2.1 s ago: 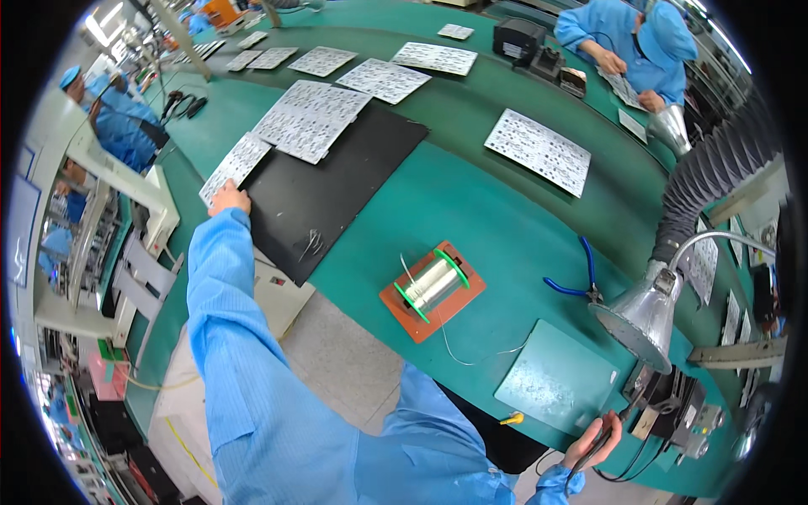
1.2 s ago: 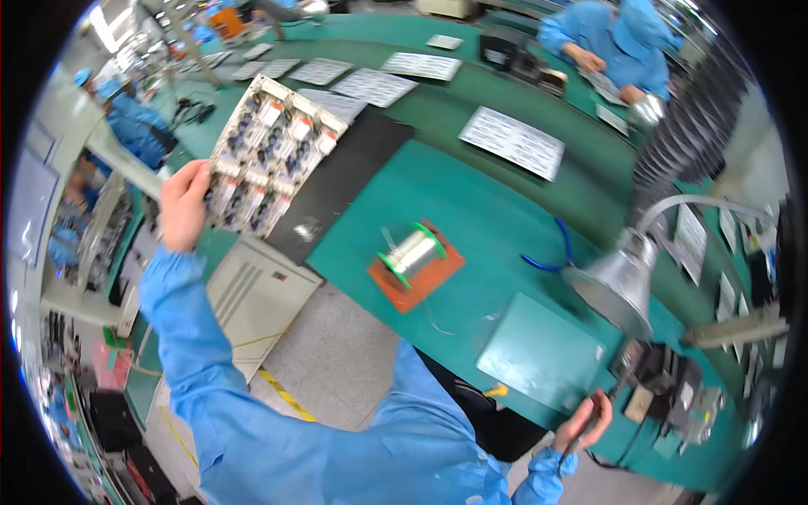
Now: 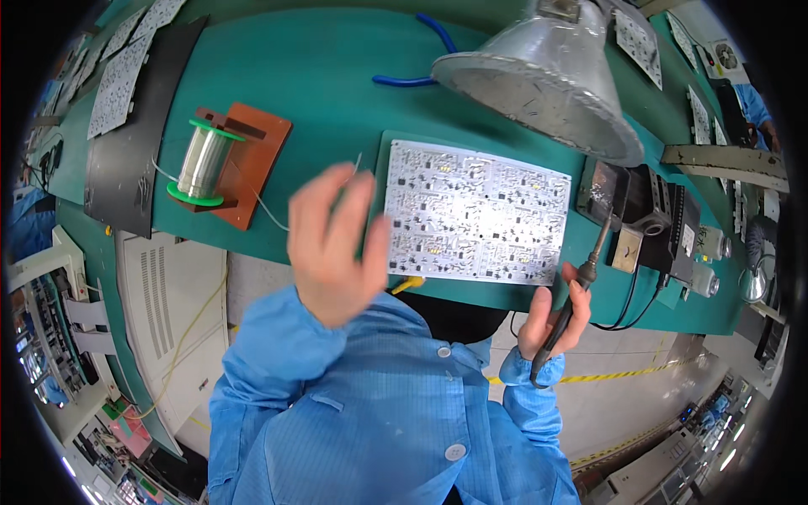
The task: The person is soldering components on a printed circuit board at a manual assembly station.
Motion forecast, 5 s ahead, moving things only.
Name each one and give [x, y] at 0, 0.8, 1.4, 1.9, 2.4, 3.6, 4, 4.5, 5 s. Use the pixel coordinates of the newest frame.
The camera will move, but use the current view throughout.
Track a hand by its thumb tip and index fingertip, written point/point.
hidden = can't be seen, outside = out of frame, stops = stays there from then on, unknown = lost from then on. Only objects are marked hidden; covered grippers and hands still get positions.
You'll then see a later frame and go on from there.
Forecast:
black-handled soldering iron: [579, 288] [520, 289] [469, 306] [466, 300] [466, 297] [476, 254] [621, 269] [612, 263] [561, 271]
thin solder wire strand: [280, 223] [312, 254] [280, 238] [280, 238] [278, 234] [279, 210] [272, 206] [280, 198] [281, 207]
left hand: [379, 222]/[378, 193] [455, 346]/[448, 345] [378, 262]/[372, 260] [387, 252]/[381, 255] [384, 251]/[377, 254] [385, 213]/[380, 212] [376, 210]/[371, 209] [375, 222]/[375, 220] [358, 214]/[358, 212]
right hand: [541, 291]/[574, 280] [471, 332]/[504, 313] [460, 326]/[479, 302] [459, 311]/[469, 297] [461, 312]/[476, 297] [474, 265]/[487, 247] [616, 295]/[631, 267] [609, 268]/[620, 249] [531, 277]/[570, 253]

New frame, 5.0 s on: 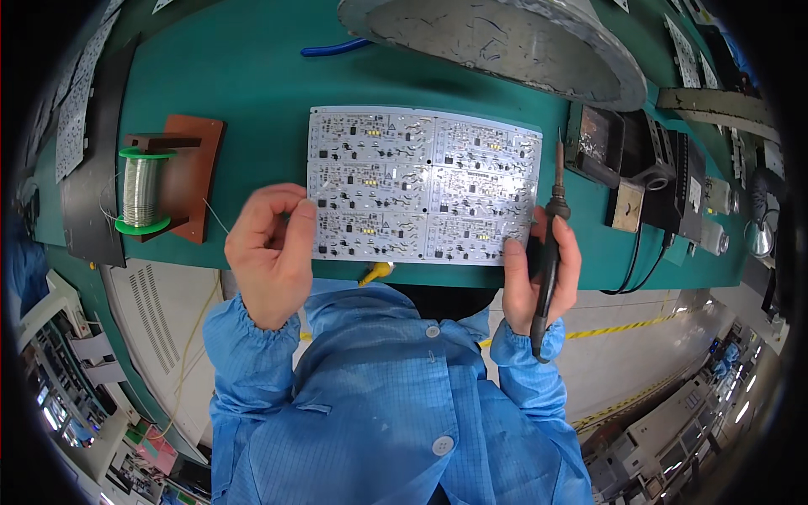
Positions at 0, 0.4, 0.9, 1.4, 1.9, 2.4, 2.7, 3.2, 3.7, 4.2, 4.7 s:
white circuit board panel: [425, 187] [426, 186] [426, 186] [426, 186] [424, 182] [417, 183] [417, 183] [419, 188] [429, 213] [420, 196] [425, 195]
black-handled soldering iron: [553, 240] [517, 276] [554, 258] [582, 240] [580, 239] [579, 239] [579, 235] [569, 229] [589, 253] [555, 235] [566, 271]
thin solder wire strand: [218, 220] [282, 255] [287, 243] [301, 180] [326, 145] [277, 184] [222, 171] [222, 171] [211, 167] [204, 165] [281, 166]
left hand: [305, 208]/[304, 205] [448, 335]/[462, 331] [430, 307]/[443, 297] [424, 208]/[428, 199] [466, 205]/[465, 204] [360, 213]/[370, 204] [280, 177]/[289, 166] [324, 194]/[300, 185] [285, 228]/[251, 198] [283, 167]/[280, 165] [444, 226]/[454, 221]
right hand: [519, 248]/[562, 219] [480, 327]/[534, 290] [513, 286]/[565, 259] [548, 247]/[589, 229] [546, 245]/[586, 225] [555, 247]/[587, 221] [555, 241]/[577, 213] [523, 229]/[566, 202] [530, 260]/[592, 236] [520, 238]/[554, 212] [561, 281]/[566, 261]

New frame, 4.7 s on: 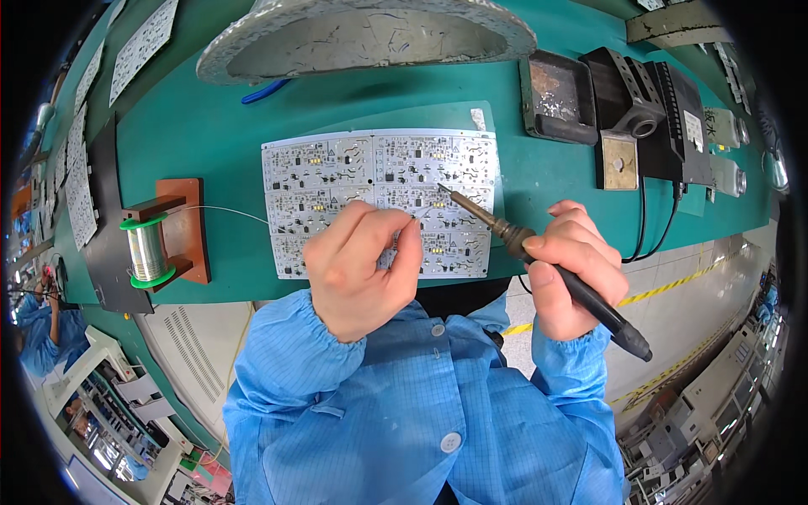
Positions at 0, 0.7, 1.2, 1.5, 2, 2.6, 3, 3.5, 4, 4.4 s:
white circuit board panel: [377, 202] [377, 202] [377, 202] [376, 203] [355, 272] [382, 317] [370, 309] [361, 304] [373, 321] [376, 324]
black-handled soldering iron: [537, 255] [526, 254] [570, 242] [567, 200] [577, 225] [555, 247] [557, 246] [551, 251] [560, 265] [564, 268]
thin solder wire strand: [240, 212] [240, 212] [185, 230] [208, 268] stops
left hand: [403, 230]/[405, 225] [406, 225]/[406, 225] [245, 237]/[249, 218] [282, 209]/[276, 207] [255, 274]/[200, 263] [225, 296]/[184, 280] [228, 265]/[196, 230] [229, 267]/[202, 238] [248, 294]/[224, 278] [274, 306]/[239, 296]
right hand: [531, 268]/[536, 243] [514, 262]/[516, 242] [570, 246]/[569, 219] [547, 202]/[564, 170] [561, 280]/[580, 193] [492, 297]/[526, 267] [497, 292]/[522, 268] [482, 303]/[511, 277] [503, 311]/[525, 290] [510, 310]/[530, 295]

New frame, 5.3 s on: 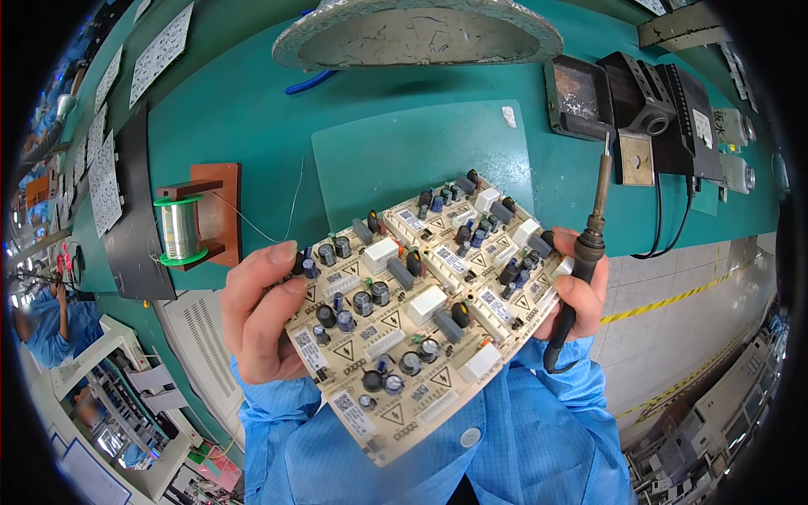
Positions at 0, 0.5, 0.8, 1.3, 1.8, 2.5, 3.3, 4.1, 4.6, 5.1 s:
white circuit board panel: [422, 300] [413, 296] [413, 309] [464, 302] [491, 297] [478, 299] [427, 300] [392, 265] [391, 286] [387, 285]
black-handled soldering iron: [588, 252] [587, 244] [598, 233] [607, 227] [608, 220] [609, 214] [602, 218] [627, 249] [595, 214] [590, 231]
left hand: [334, 292]/[296, 280] [323, 271]/[283, 259] [354, 277]/[299, 260] [403, 287]/[358, 285] [420, 285]/[382, 296] [404, 279]/[370, 287] [352, 271]/[314, 263] [346, 240]/[270, 241] [316, 236]/[267, 237] [332, 258]/[267, 219]
right hand: [545, 288]/[559, 251] [536, 284]/[558, 262] [561, 273]/[577, 249] [581, 250]/[592, 231] [586, 238]/[596, 222] [586, 239]/[593, 212] [561, 247]/[581, 220] [542, 296]/[602, 256] [551, 255]/[569, 226] [524, 252]/[571, 243]

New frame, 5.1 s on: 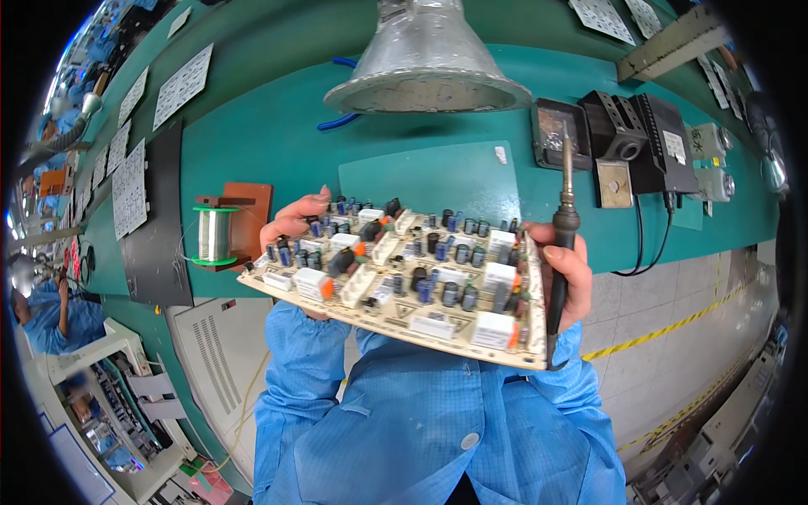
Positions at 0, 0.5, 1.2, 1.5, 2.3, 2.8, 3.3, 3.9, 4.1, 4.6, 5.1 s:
white circuit board panel: [401, 275] [386, 290] [279, 33] [283, 43] [273, 30] [273, 30] [273, 30] hidden hidden hidden hidden
white circuit board panel: hidden outside outside outside outside [148, 139] [444, 218] [446, 201] stops
black-handled soldering iron: [564, 240] [555, 246] [546, 224] [543, 223] [534, 228] [544, 220] [560, 225] [540, 233] [516, 249] [525, 252] [518, 247]
thin solder wire strand: [309, 253] [309, 253] [309, 253] [309, 253] [309, 253] [309, 253] [309, 253] [281, 248] [288, 257] [308, 284] [300, 264]
left hand: [354, 264]/[300, 230] [314, 257]/[280, 246] [252, 27]/[223, 39] [325, 33]/[280, 36] outside [52, 194]/[60, 185] [352, 190]/[350, 194] [340, 228]/[337, 225] [355, 278]/[356, 268] [433, 329]/[434, 317] [419, 287]/[417, 281]
right hand: [512, 263]/[547, 249] [504, 272]/[539, 261] [521, 241]/[536, 227] [520, 244]/[534, 226] [508, 247]/[522, 231] [522, 248]/[537, 227] [533, 245]/[557, 215] [519, 254]/[533, 229] [491, 285]/[503, 257] [493, 299]/[518, 279] [537, 291]/[533, 239]

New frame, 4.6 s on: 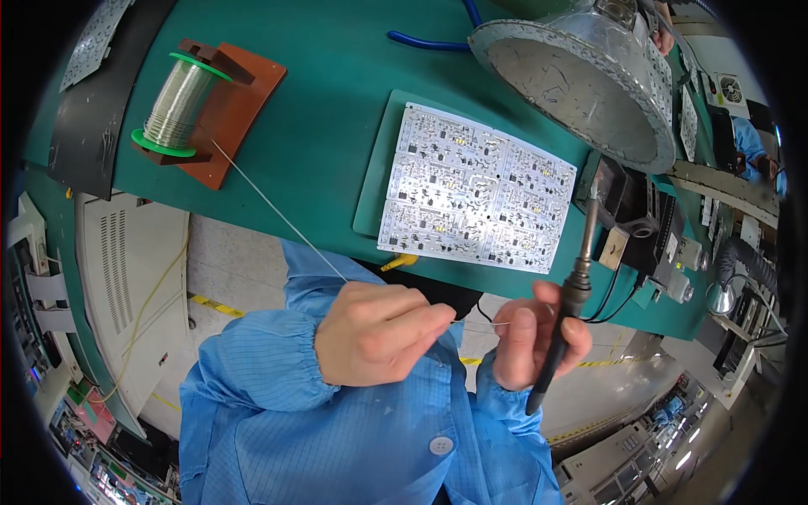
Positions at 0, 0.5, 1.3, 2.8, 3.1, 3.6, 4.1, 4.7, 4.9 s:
black-handled soldering iron: [573, 293] [558, 280] [536, 284] [569, 267] [490, 291] [476, 281] [500, 270] stops
thin solder wire strand: [285, 221] [288, 192] [289, 182] [278, 180] [272, 177] [273, 170] [274, 163] stops
left hand: [430, 327]/[444, 318] [432, 276]/[439, 271] [436, 241]/[435, 239] [377, 240]/[369, 239] [378, 234]/[370, 233] unknown
right hand: [514, 320]/[563, 317] [566, 331]/[572, 278] [538, 297]/[542, 274] [565, 297]/[577, 265] [495, 317]/[505, 289] [475, 303]/[483, 278] [505, 295]/[509, 270] [500, 281]/[503, 263] [501, 281]/[503, 263]

